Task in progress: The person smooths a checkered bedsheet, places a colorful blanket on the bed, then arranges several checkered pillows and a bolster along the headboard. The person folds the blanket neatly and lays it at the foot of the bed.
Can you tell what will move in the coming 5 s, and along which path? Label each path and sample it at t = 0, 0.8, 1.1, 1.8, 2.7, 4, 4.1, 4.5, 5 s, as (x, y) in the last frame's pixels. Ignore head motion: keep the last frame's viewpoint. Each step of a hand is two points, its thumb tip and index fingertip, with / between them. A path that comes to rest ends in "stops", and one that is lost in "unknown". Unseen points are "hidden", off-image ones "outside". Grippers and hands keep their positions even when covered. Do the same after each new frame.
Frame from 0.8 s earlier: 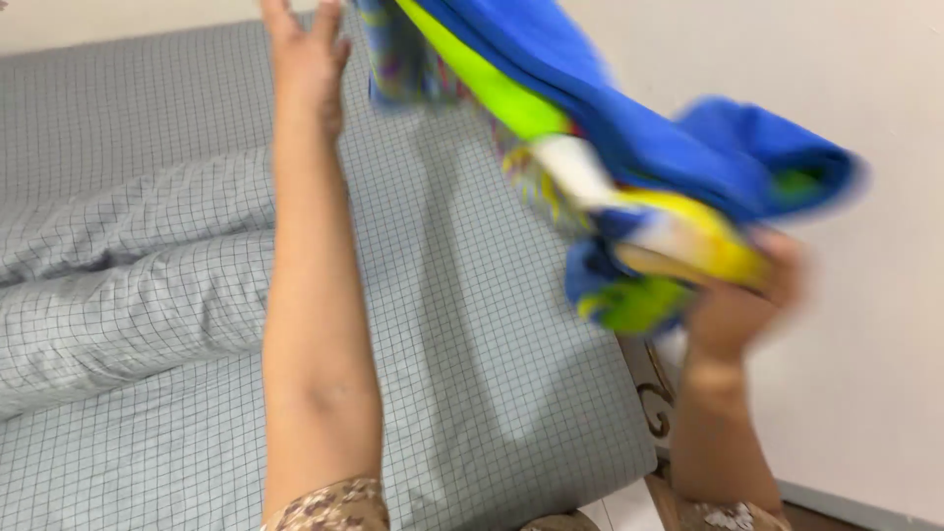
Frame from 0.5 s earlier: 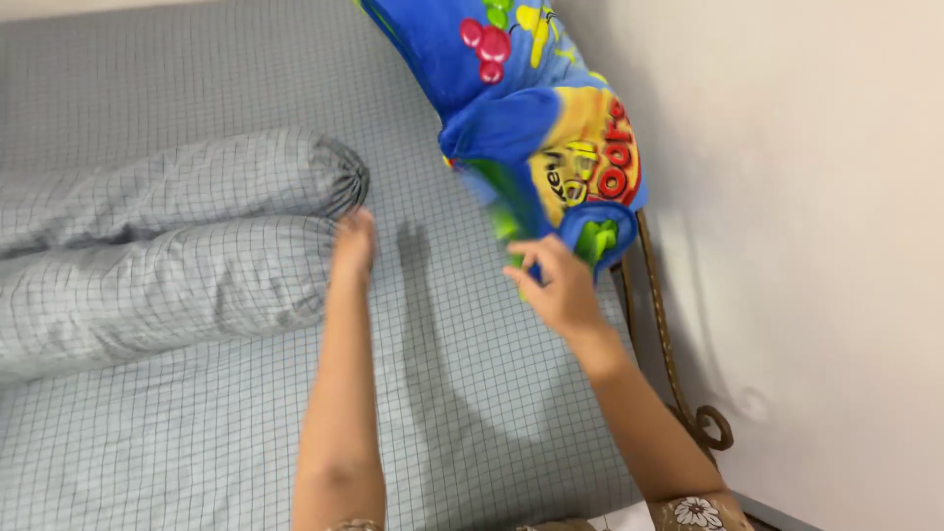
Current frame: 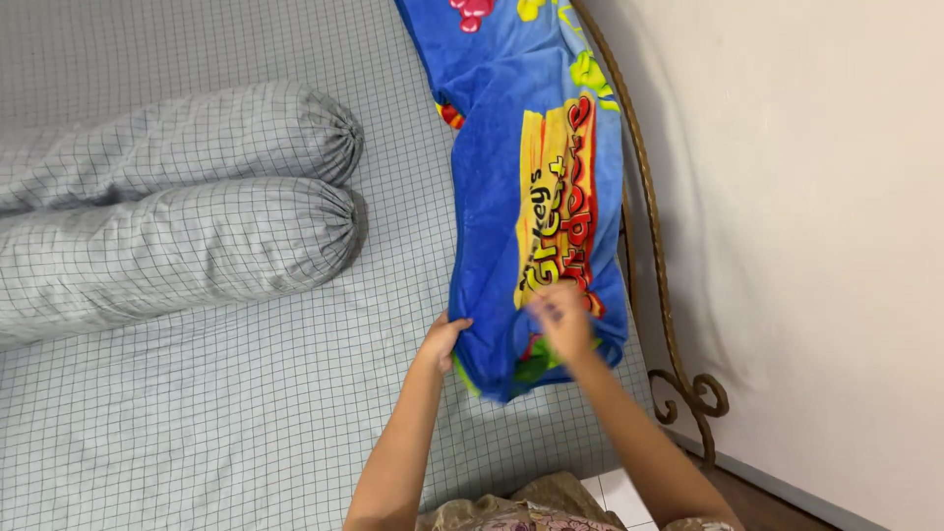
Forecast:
blue Mickey cartoon blanket: (528, 184) (562, 203) (520, 310) (519, 368) (497, 255) stops
left hand: (475, 321)/(475, 310) (302, 330)/(308, 297) (399, 451)/(406, 441) (418, 501)/(409, 469) (414, 326)/(397, 305) (415, 330)/(421, 317) (412, 349)/(419, 338) (408, 359)/(415, 348) (417, 283)/(404, 275)
right hand: (537, 310)/(543, 304) (743, 217)/(796, 165) (671, 394)/(688, 375) (674, 439)/(673, 405) (584, 267)/(599, 252) (492, 283)/(491, 291) (507, 289)/(518, 297) (598, 259)/(607, 255) (598, 248)/(575, 235)

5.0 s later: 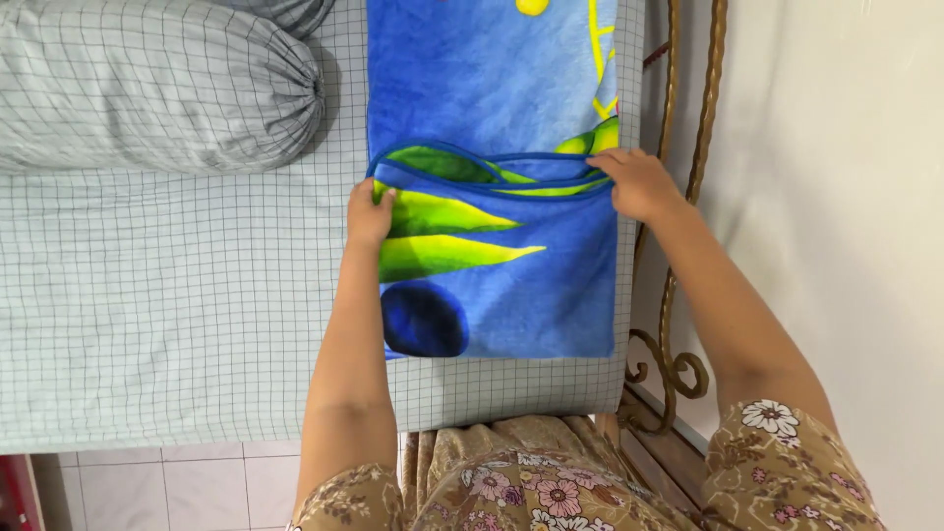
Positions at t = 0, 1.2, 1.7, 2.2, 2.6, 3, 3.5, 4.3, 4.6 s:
blue Mickey cartoon blanket: (494, 170) (491, 148) (493, 169) (489, 269) (496, 305) (497, 233) (496, 160) outside outside
left hand: (392, 190)/(379, 178) (390, 179)/(374, 172) (381, 328)/(379, 316) (384, 434)/(376, 410) (388, 475)/(374, 455) (381, 337)/(373, 319) (405, 301)/(384, 283) outside (375, 154)/(364, 139)
right hand: (616, 191)/(594, 168) (591, 189)/(604, 169) (610, 336)/(609, 320) (584, 393)/(595, 370) (594, 466)/(605, 434) (589, 327)/(609, 314) (558, 310)/(565, 291) outside (584, 183)/(602, 166)

